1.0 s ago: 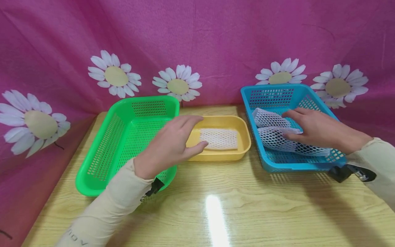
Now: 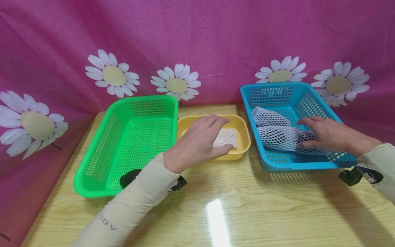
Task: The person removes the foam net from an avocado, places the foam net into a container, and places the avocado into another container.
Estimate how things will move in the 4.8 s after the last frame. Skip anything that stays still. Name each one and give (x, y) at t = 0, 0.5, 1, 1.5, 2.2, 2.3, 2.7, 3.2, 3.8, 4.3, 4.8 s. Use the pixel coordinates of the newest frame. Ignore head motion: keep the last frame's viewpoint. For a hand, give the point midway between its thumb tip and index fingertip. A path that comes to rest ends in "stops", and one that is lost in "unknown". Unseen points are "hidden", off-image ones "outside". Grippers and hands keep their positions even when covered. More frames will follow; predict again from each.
dark green avocado: (307, 140) (307, 140) (306, 140) (306, 140) (307, 139) (307, 139) (313, 136) (320, 132) (323, 124) (321, 118) (304, 119)
white foam net sleeve: (305, 142) (305, 142) (303, 139) (303, 139) (304, 138) (304, 138) (310, 135) (316, 132) (316, 124) (313, 118) (297, 119)
left hand: (232, 134) (245, 137) (260, 135) (270, 140) (276, 142) (278, 143) (279, 143) (280, 143) (273, 141) (269, 141) (257, 140)
right hand: (295, 135) (298, 138) (296, 139) (297, 141) (300, 142) (301, 143) (306, 139) (312, 135) (315, 127) (312, 122) (295, 121)

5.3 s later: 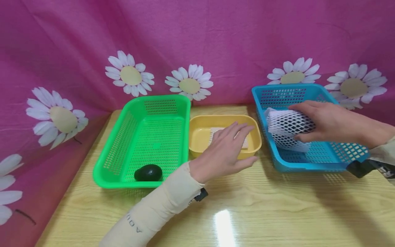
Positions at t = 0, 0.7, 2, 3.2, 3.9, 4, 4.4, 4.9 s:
dark green avocado: (297, 124) (272, 137) (248, 165) (237, 176) (234, 177) stops
white foam net sleeve: (291, 123) (266, 136) (241, 164) (233, 174) (230, 175) stops
left hand: (254, 142) (240, 148) (226, 159) (227, 164) (224, 163) (224, 163) (226, 168) (226, 171)
right hand: (289, 125) (266, 138) (241, 162) (233, 176) (232, 178) (232, 178) (234, 181) (231, 178)

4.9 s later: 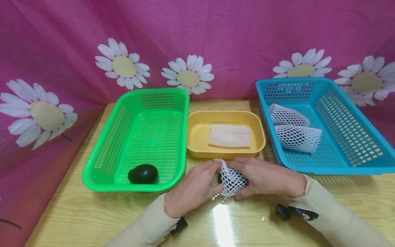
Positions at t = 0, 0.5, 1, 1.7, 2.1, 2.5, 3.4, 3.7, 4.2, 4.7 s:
dark green avocado: (235, 180) (235, 180) (234, 180) (234, 181) (234, 179) (232, 180) (229, 180) (227, 178) stops

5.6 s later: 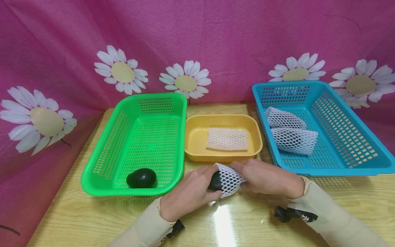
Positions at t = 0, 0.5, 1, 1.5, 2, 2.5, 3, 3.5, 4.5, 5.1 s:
white foam net sleeve: (230, 180) (229, 182) (229, 182) (229, 181) (230, 180) (231, 180) (232, 179) (235, 177) (241, 170) (240, 166)
right hand: (234, 177) (231, 179) (232, 179) (233, 177) (235, 176) (239, 176) (242, 173) (245, 169) (249, 164) (248, 159)

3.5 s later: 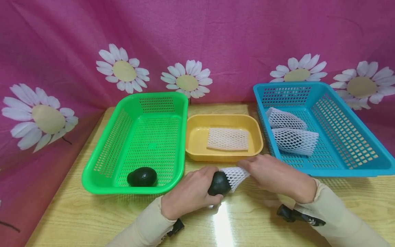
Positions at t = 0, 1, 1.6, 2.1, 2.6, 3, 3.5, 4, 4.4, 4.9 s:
white foam net sleeve: (236, 176) (242, 170) (240, 166) (238, 165) (237, 162) (233, 151) (232, 136) (229, 123) (225, 120) (222, 119)
right hand: (245, 169) (249, 164) (248, 159) (245, 158) (244, 156) (241, 147) (240, 132) (235, 126) (234, 123) (231, 121)

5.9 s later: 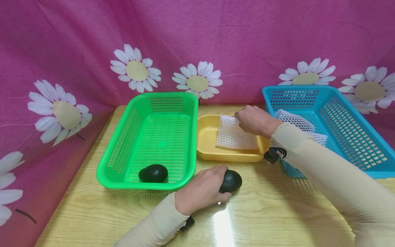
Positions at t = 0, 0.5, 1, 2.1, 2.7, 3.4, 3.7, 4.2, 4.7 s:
white foam net sleeve: (232, 122) (232, 128) (231, 133) (236, 135) (239, 135) stops
right hand: (240, 123) (240, 128) (241, 137) (241, 141) (242, 134) (239, 143) (238, 151) (235, 161) (234, 168)

